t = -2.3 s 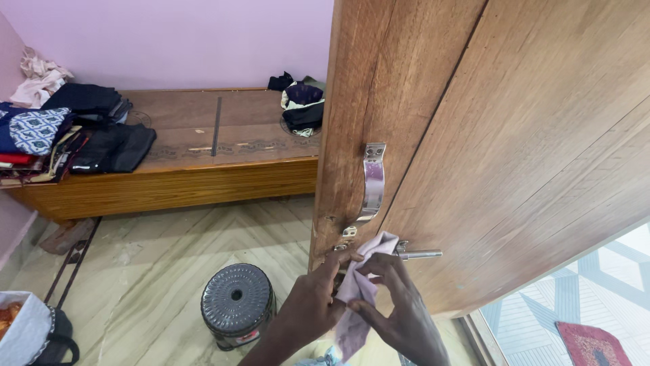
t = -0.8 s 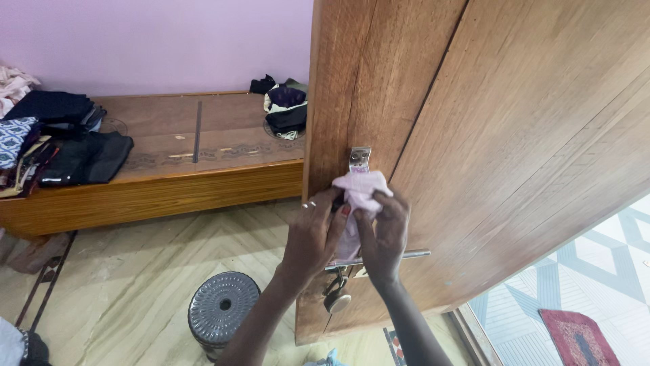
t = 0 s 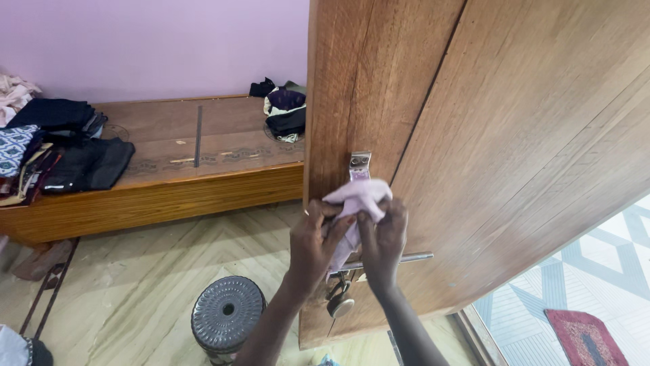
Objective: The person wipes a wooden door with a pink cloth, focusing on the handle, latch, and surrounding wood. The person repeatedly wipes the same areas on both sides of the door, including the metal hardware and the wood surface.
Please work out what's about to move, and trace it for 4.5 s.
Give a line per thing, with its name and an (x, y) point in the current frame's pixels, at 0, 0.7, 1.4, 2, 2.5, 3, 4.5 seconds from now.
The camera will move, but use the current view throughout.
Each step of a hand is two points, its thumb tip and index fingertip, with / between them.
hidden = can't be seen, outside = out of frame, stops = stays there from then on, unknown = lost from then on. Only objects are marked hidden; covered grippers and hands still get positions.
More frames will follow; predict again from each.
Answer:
pink cloth: (357, 201) (354, 229) (353, 244) (327, 223) (342, 255) (348, 249) (346, 209)
left hand: (347, 220)/(335, 212) (347, 234)/(337, 226) (335, 255)/(329, 249) (307, 248)/(305, 235) (295, 241)/(298, 229) (324, 267)/(328, 252) (346, 274)/(351, 242)
right hand: (364, 212)/(377, 200) (358, 228)/(374, 214) (362, 250)/(377, 238) (316, 257)/(337, 239) (360, 269)/(350, 250) (374, 266)/(362, 250) (359, 226)/(363, 212)

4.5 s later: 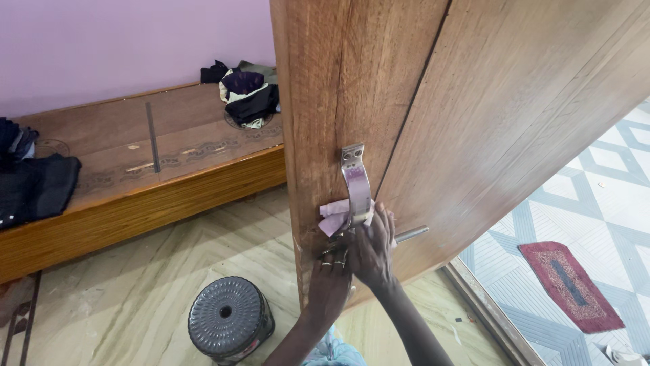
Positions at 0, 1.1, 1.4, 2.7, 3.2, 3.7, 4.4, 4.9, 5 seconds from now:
pink cloth: (343, 217) (447, 165) (443, 114) hidden (573, 65) (449, 128) (384, 240) (343, 244) (358, 257)
left hand: (349, 280)/(350, 246) (407, 186)/(429, 155) (402, 168)/(421, 133) (389, 176)/(394, 142) (395, 173)/(397, 137) (401, 176)/(399, 139) (382, 240)/(357, 214) (332, 251)/(323, 224) (340, 252)/(332, 230)
right hand: (360, 232)/(362, 218) (454, 168)/(479, 144) (446, 137)/(463, 111) unknown

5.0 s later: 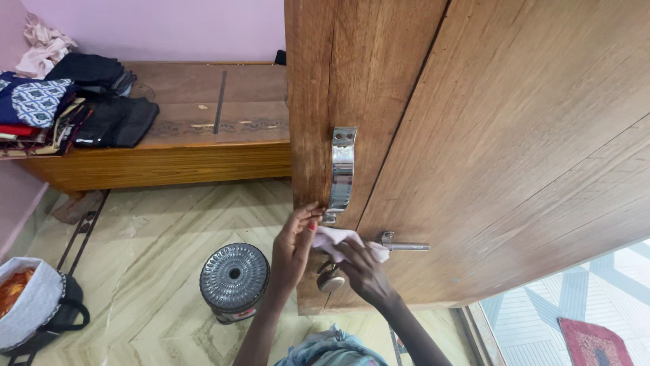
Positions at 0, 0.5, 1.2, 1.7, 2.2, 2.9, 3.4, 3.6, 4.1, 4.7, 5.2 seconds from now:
pink cloth: (340, 242) (321, 242) (245, 209) (262, 150) (272, 154) (304, 135) (330, 47) outside (287, 223) (279, 231) (270, 300)
wooden door: (445, 145) (445, 145) (445, 145) (445, 145) (445, 145) (445, 145) (445, 145) (445, 145) (456, 146) (455, 147) (457, 182)
left hand: (311, 226)/(312, 205) (312, 234)/(312, 212) (269, 239)/(276, 220) (282, 175)/(276, 153) (309, 188)/(315, 161) (309, 158)/(320, 142) outside (307, 54)/(330, 24) (276, 220)/(277, 195) (275, 238)/(283, 230) (265, 303)/(278, 295)
right hand: (349, 261)/(341, 255) (314, 267)/(308, 256) (259, 241)/(247, 219) (314, 204)/(352, 178) (322, 202)/(353, 173) (320, 208)/(349, 180) (321, 207)/(354, 179) (324, 210)/(357, 181) (322, 207)/(356, 179) (311, 232)/(354, 206) (308, 314)/(366, 297)

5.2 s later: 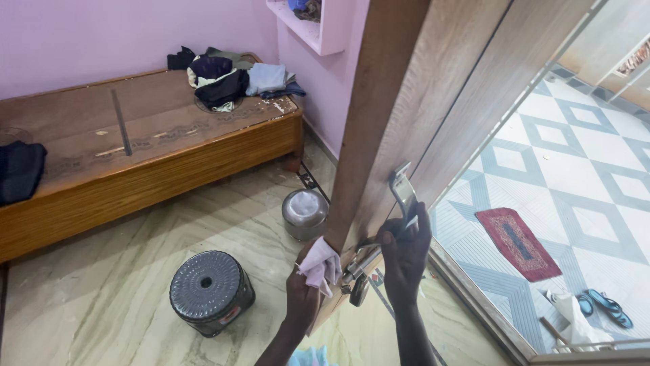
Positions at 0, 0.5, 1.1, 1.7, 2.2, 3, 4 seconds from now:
pink cloth: (321, 264) (419, 351) outside (518, 250) (507, 254) (505, 250) (515, 253)
wooden door: (421, 127) (572, 202) (623, 232) (581, 202) (571, 183) (561, 173) (581, 173)
left hand: (319, 268)/(325, 258) (390, 351)/(417, 328) (459, 345)/(469, 341) (523, 240)/(531, 228) (521, 242)/(526, 231) (510, 246)/(521, 236) (516, 247)/(529, 238)
right hand: (385, 236)/(422, 205) (490, 363)/outside outside (511, 281)/(540, 254) (501, 265)/(529, 255) (499, 248)/(519, 237) (508, 250)/(529, 240)

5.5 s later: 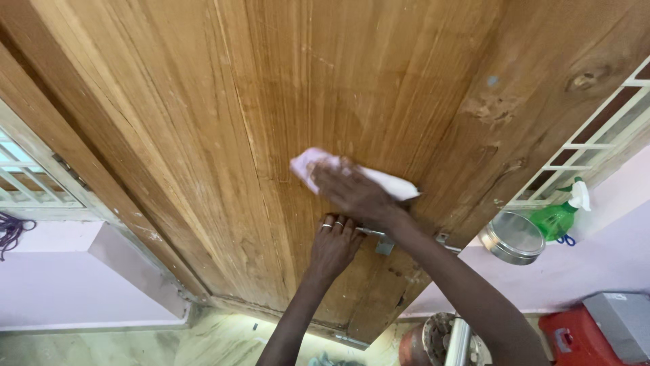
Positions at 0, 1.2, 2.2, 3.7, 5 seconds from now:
pink cloth: (350, 175) (397, 210) (382, 189) (427, 117) (347, 167)
wooden door: (310, 153) (313, 153) (308, 151) (314, 145) (343, 142)
left hand: (362, 234)/(352, 221) (365, 233)/(352, 219) (373, 188)/(392, 164) (410, 152)/(420, 129) (341, 187)/(343, 167)
right hand: (338, 183)/(316, 175) (403, 212)/(386, 194) (402, 195)/(397, 178) (453, 160)/(453, 137) (380, 192)/(364, 168)

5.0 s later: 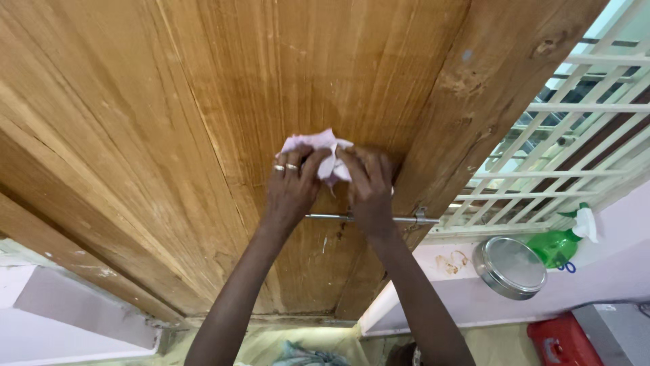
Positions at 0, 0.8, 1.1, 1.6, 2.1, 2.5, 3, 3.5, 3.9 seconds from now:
pink cloth: (325, 155) (491, 137) (427, 205) (327, 207) (366, 206) (343, 215) (371, 225) (374, 130) (432, 103)
left hand: (319, 176)/(321, 154) (485, 179)/(514, 154) (420, 232)/(441, 209) (321, 226)/(337, 207) (351, 222)/(372, 204) (321, 216)/(335, 194) (362, 232)/(376, 209) (379, 166)/(391, 144) (426, 141)/(453, 117)
right hand: (359, 180)/(343, 156) (503, 179)/(512, 163) (426, 233)/(441, 216) (336, 237)/(338, 215) (373, 234)/(376, 213) (353, 237)/(368, 223) (363, 244)/(389, 224) (382, 182)/(386, 164) (450, 143)/(453, 141)

